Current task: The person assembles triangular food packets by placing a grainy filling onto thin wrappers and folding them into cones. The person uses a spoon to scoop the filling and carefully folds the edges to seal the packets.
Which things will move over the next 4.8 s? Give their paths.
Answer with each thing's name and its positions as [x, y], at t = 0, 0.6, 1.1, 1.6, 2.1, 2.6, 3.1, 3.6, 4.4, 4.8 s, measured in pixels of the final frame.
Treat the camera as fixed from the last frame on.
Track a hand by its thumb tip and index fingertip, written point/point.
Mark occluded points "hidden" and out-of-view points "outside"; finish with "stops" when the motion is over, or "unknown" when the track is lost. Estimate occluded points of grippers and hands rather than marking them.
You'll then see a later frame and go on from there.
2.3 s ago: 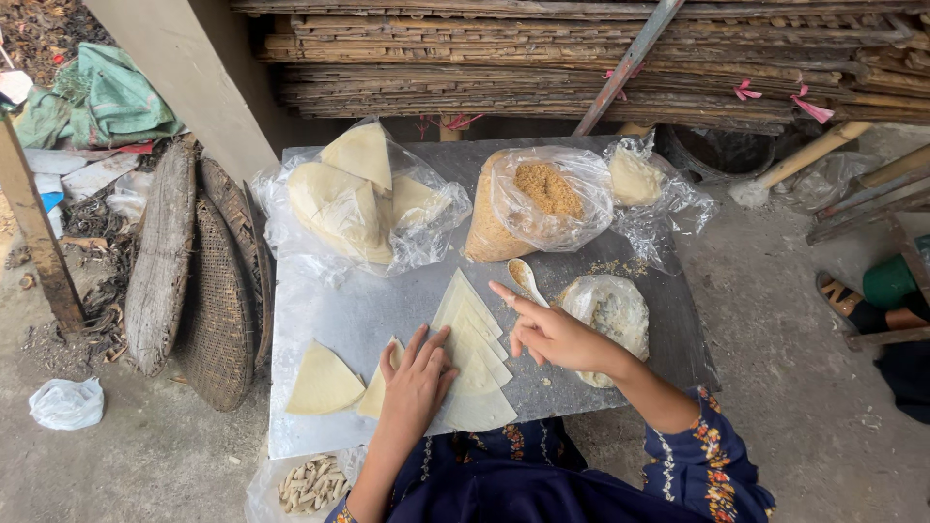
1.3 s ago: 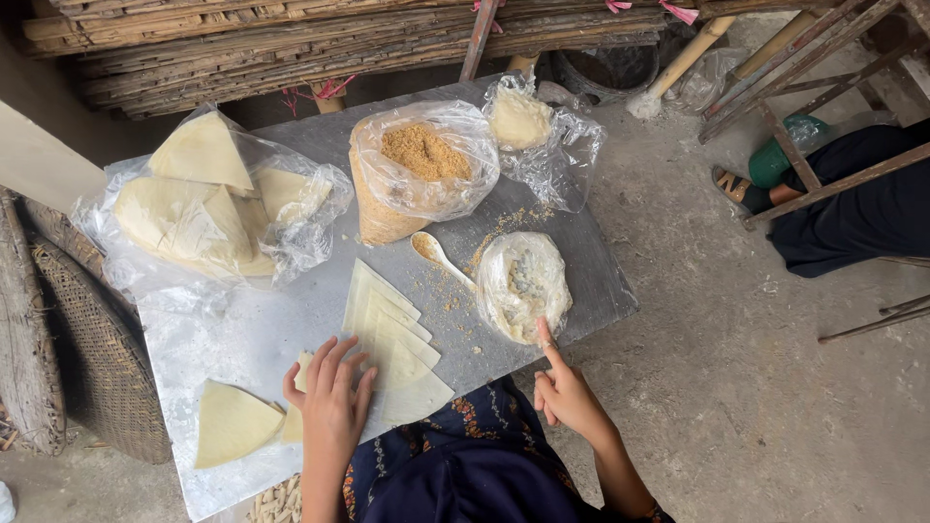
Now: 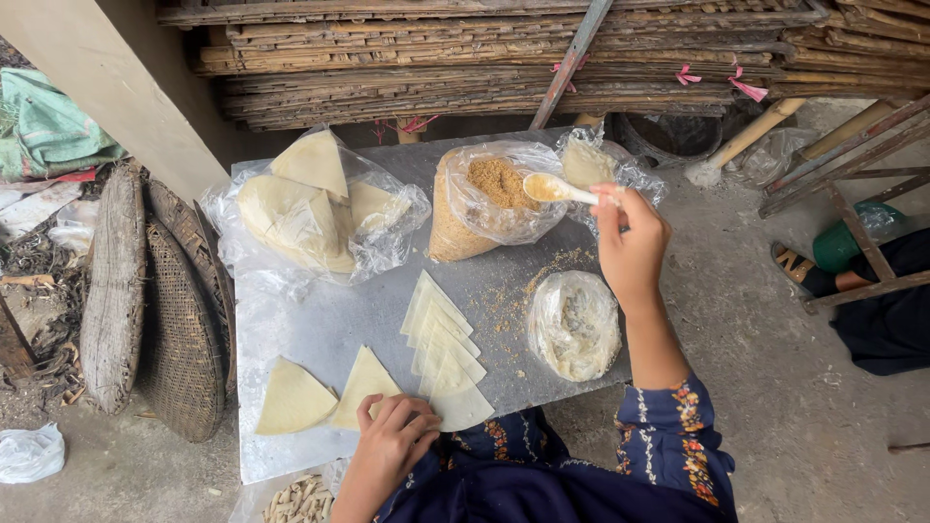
white plastic spoon: [561, 190] [528, 175] [470, 358] [480, 374] [508, 316] stops
thin triangular wrapper: [459, 404] [459, 404] [459, 404] [466, 406] [472, 401] [465, 403] [460, 392] [458, 383] [452, 372] [452, 369]
left hand: [435, 436]/[434, 424] [432, 426]/[431, 418] [426, 413]/[431, 401] [440, 414]/[445, 401] [455, 408]/[462, 384] [449, 416]/[456, 397] [455, 392]/[453, 379] [451, 381]/[452, 366] [444, 368]/[443, 355] [442, 367]/[440, 353]
right hand: [604, 199]/[598, 189] [572, 175]/[560, 173] [511, 345]/[498, 345] [523, 377]/[516, 372] [538, 361]/[542, 333] [482, 407]/[472, 389] [468, 387]/[467, 378] [462, 377]/[461, 364] [452, 367]/[449, 354] [454, 364]/[449, 349]

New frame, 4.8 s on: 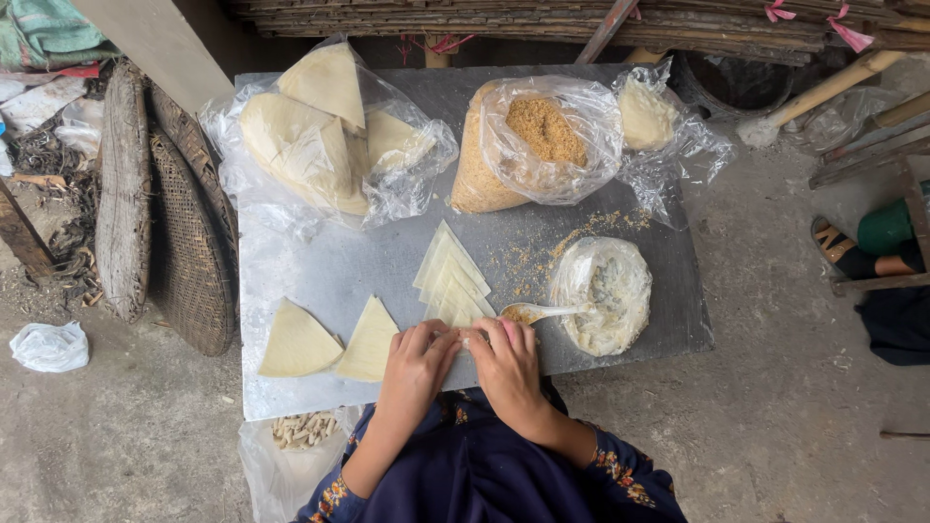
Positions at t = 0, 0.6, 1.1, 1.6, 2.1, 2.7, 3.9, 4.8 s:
white plastic spoon: [536, 312] [536, 312] [536, 312] [536, 312] [536, 312] [510, 330] [575, 209] [522, 199]
thin triangular wrapper: [464, 336] [462, 326] [460, 318] [458, 318] [399, 359] [325, 411] hidden hidden
left hand: [455, 348]/[454, 332] [456, 337]/[453, 319] [456, 329]/[452, 310] [452, 334]/[448, 306] [446, 347]/[444, 336] [323, 421]/[315, 406] [408, 409]/[407, 394] [392, 353]/[396, 341]
right hand: [469, 346]/[465, 329] [466, 336]/[467, 319] [468, 322]/[463, 305] [464, 323]/[463, 303] [460, 311]/[462, 295] [518, 336]/[525, 310] [600, 217]/[605, 211] [543, 196]/[546, 195]

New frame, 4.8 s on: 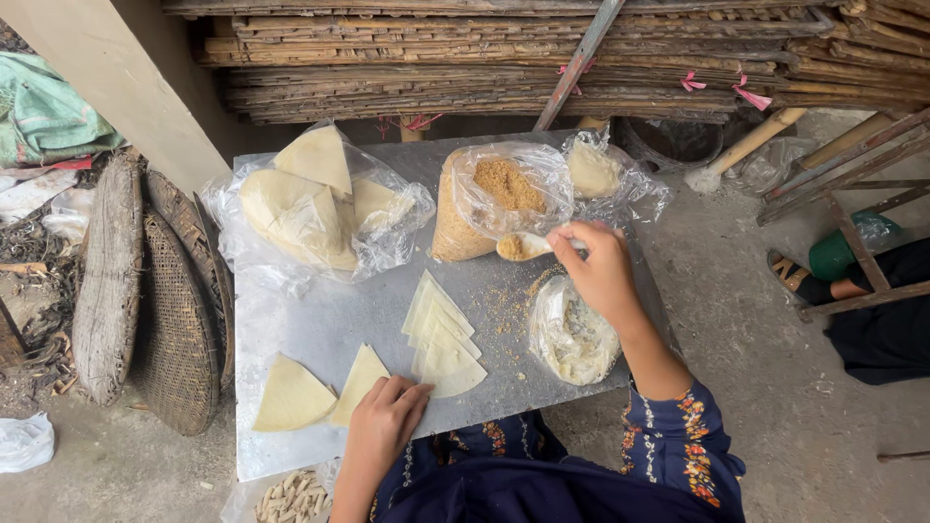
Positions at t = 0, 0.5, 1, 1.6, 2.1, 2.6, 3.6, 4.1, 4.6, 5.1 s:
white plastic spoon: [532, 245] [473, 345] [509, 313] stops
thin triangular wrapper: [453, 373] [453, 373] [466, 363] [466, 366] [457, 354] [453, 346] [442, 339] stops
left hand: [423, 399]/[427, 387] [438, 377]/[434, 371] [451, 383]/[455, 357] [461, 381]/[458, 371] [457, 361]/[454, 351] [450, 355]/[447, 342] [440, 350]/[437, 334] [435, 348]/[431, 324] [431, 353]/[425, 329] [430, 356]/[431, 345]
right hand: [552, 242]/[553, 240] [494, 355]/[485, 344] [523, 321]/[526, 308] [477, 381]/[471, 360] [465, 352]/[466, 344] [458, 346]/[456, 339] [453, 348]/[447, 330] [453, 342]/[440, 316] [440, 333]/[440, 315] [436, 328]/[448, 288]

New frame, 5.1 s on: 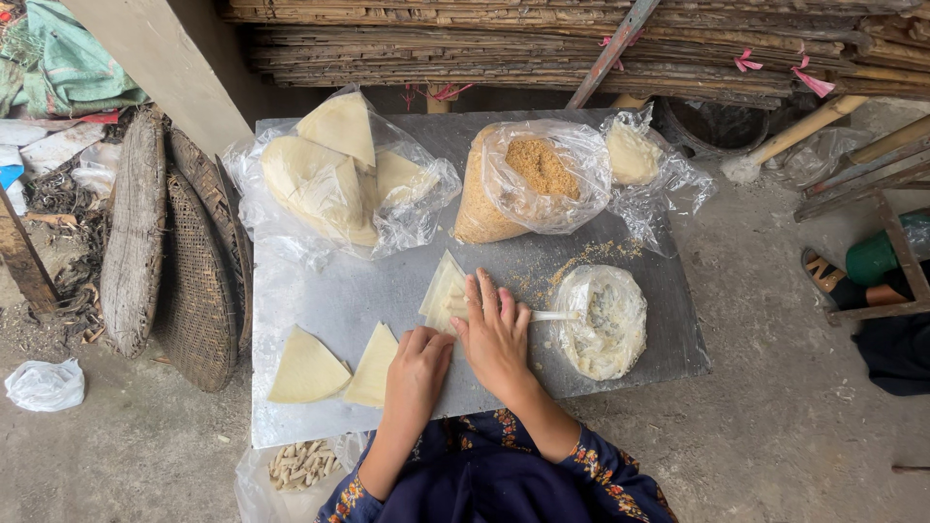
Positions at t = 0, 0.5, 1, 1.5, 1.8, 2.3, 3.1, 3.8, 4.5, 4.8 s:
white plastic spoon: [545, 315] [545, 315] [509, 317] [561, 270] [582, 183] [570, 204] [503, 351] [522, 337] [529, 317] [529, 317]
thin triangular wrapper: [453, 328] [495, 296] hidden hidden hidden hidden hidden hidden hidden hidden
thin triangular wrapper: [443, 307] [443, 307] [443, 307] [443, 307] [443, 307] [482, 347] [489, 368] [490, 362] [488, 354] [485, 357]
left hand: [449, 350]/[450, 339] [451, 361]/[438, 326] [301, 464]/[303, 454] [346, 433]/[338, 431] [440, 458]/[433, 461] [458, 377]/[463, 364] [479, 407]/[477, 388] [472, 387]/[471, 376] [482, 390]/[487, 369] [481, 381]/[479, 370]
right hand: [457, 319]/[471, 279] [501, 306]/[501, 292] [529, 325]/[539, 310] [591, 282]/[590, 270] [615, 201]/[607, 185] [579, 204]/[567, 206] [534, 348]/[524, 343] [551, 341]/[545, 329] [512, 382]/[503, 362] [499, 395]/[493, 370]

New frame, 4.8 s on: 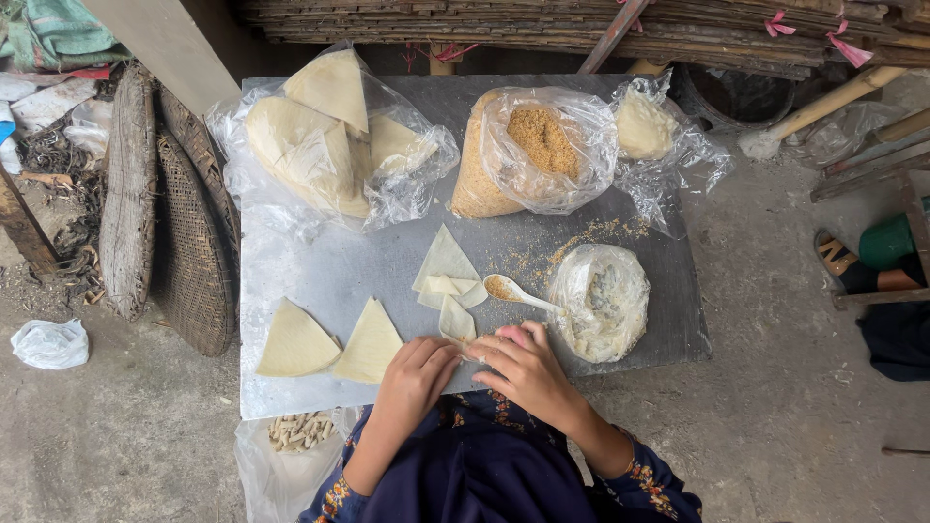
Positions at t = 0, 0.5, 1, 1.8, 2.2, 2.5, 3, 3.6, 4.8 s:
white plastic spoon: [517, 293] [517, 293] [517, 293] [517, 293] [517, 293] [517, 293] [517, 293] hidden [571, 216]
thin triangular wrapper: [462, 337] [457, 331] [453, 327] [448, 319] [443, 320] [448, 322] [447, 318] [458, 311] hidden
left hand: [457, 362]/[455, 351] [456, 358]/[454, 342] [450, 346]/[448, 332] [443, 339]/[441, 320] [440, 340]/[437, 320] [437, 342]/[435, 324] [438, 349]/[437, 324] [441, 340]/[437, 306] [341, 443]/[357, 423]
right hand: [476, 377]/[471, 351] [468, 349]/[468, 337] [461, 343]/[458, 332] [455, 333]/[449, 316] [456, 335]/[448, 316] [446, 343]/[445, 325] [455, 341]/[447, 318] [472, 334]/[474, 301] [598, 246]/[585, 225]

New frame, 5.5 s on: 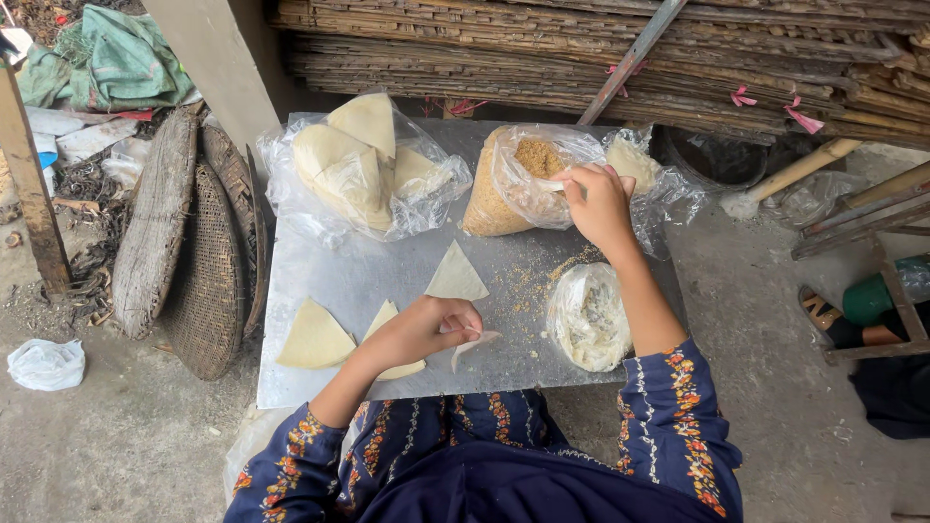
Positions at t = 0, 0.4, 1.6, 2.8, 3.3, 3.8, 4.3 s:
white plastic spoon: [549, 185] [563, 208] [514, 272] stops
thin triangular wrapper: [472, 344] [456, 325] [462, 299] [454, 291] [450, 288] [447, 281] [450, 272]
left hand: [471, 336]/[477, 332] [460, 298]/[463, 277] [442, 308]/[441, 298] [446, 307]/[443, 300] [444, 309]/[446, 295] [444, 297]/[444, 284] [447, 290]/[446, 274]
right hand: [563, 174]/[550, 173] [597, 210]/[583, 203] [512, 301]/[519, 293] [459, 310]/[459, 299] [457, 304]/[456, 293] [455, 294]/[452, 286] [456, 296]/[453, 274]

